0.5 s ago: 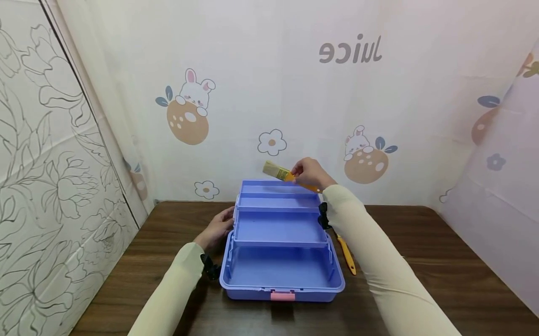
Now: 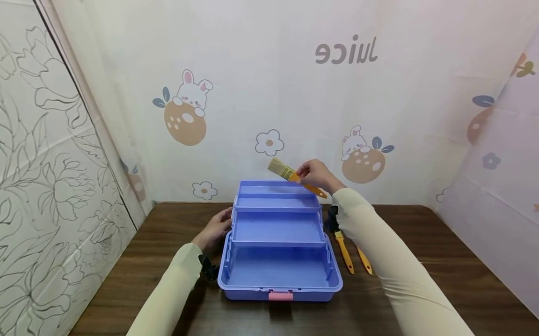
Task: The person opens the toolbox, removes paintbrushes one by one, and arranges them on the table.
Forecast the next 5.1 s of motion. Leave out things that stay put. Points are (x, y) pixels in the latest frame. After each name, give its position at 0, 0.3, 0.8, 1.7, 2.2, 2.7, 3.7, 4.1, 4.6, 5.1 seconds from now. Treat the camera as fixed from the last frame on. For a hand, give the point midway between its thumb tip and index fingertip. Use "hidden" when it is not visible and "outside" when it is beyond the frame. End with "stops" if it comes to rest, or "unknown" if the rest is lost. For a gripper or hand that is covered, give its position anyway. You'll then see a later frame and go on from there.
wide paintbrush with orange handle: (297, 178) (303, 177) (317, 178) (335, 187) (348, 196) (356, 200) (374, 213) (380, 219) (388, 225) (394, 231)
right hand: (306, 180) (313, 179) (327, 180) (346, 189) (358, 199) (367, 202) (383, 215) (391, 220) (399, 227) (405, 233)

